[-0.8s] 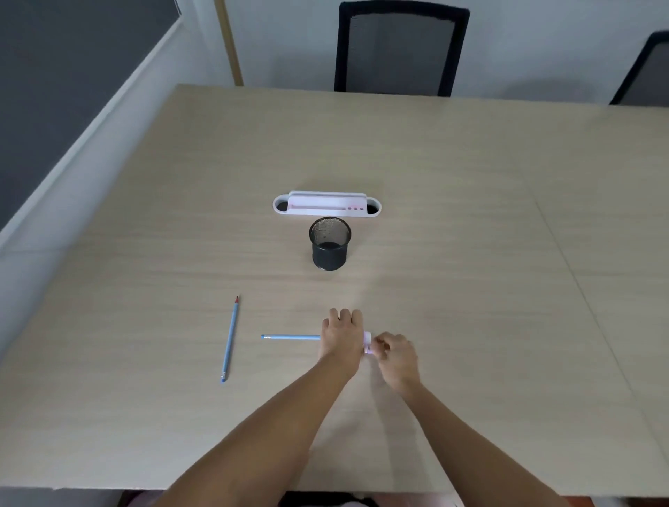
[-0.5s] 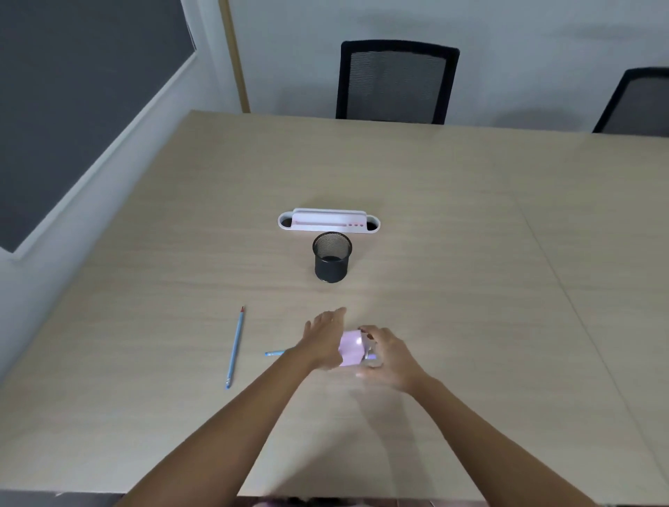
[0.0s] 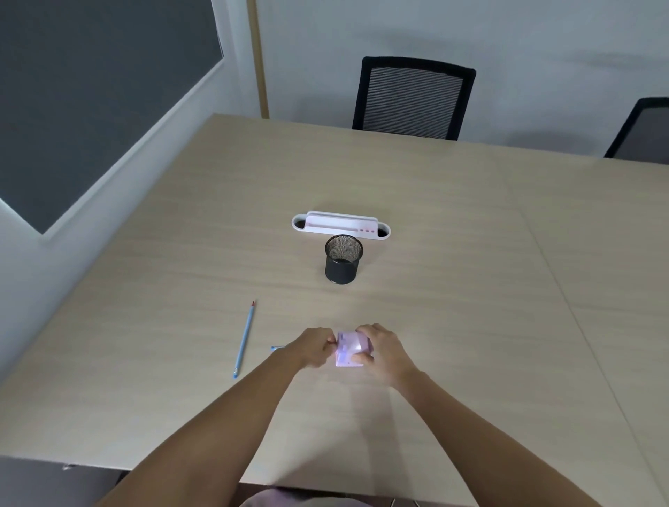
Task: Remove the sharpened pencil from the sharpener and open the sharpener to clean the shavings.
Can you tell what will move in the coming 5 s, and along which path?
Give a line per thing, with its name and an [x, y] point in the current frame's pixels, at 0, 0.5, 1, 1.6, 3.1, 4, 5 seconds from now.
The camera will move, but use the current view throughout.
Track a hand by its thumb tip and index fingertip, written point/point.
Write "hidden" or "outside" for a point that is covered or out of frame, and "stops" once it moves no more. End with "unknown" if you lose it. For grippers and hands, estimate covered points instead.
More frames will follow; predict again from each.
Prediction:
blue pencil: [305, 347] [271, 343] [257, 339] stops
purple pencil sharpener: [352, 349] [350, 348] [347, 348] [346, 346] [327, 362] stops
pink translucent shavings drawer: hidden hidden hidden hidden [140, 433] outside outside
left hand: [330, 345]/[327, 351] [320, 351]/[295, 348] [257, 332]/[262, 333] [300, 332]/[297, 314] [158, 446]/[130, 433] outside outside
right hand: [356, 354]/[359, 335] [355, 354]/[359, 337] [356, 354]/[359, 336] [354, 355]/[359, 336] [212, 393]/[205, 352] [131, 459]/[115, 425] [129, 462]/[107, 424]

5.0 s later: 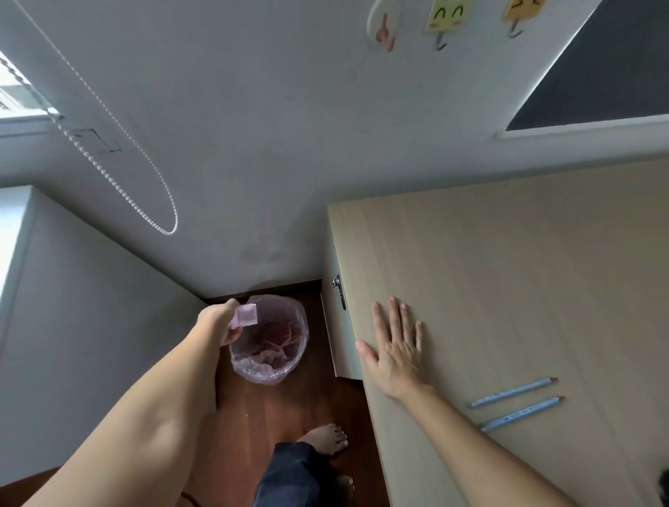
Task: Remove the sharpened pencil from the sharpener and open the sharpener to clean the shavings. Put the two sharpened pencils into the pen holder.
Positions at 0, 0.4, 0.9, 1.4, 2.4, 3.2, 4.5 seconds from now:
blue pencil: [512, 393] [512, 393] [512, 393] [512, 393] [512, 393] [525, 386] outside
blue pencil: [521, 414] [521, 414] [521, 414] [521, 414] [521, 414] [521, 414] outside
pink translucent shavings drawer: [244, 316] [283, 276] [542, 469] outside outside hidden hidden
left hand: [239, 304]/[235, 311] [285, 280]/[275, 288] [511, 479]/[541, 455] outside outside [515, 387]/[513, 369] outside
right hand: [361, 342]/[380, 303] [501, 372]/[511, 399] outside outside outside [582, 487]/[579, 490] outside

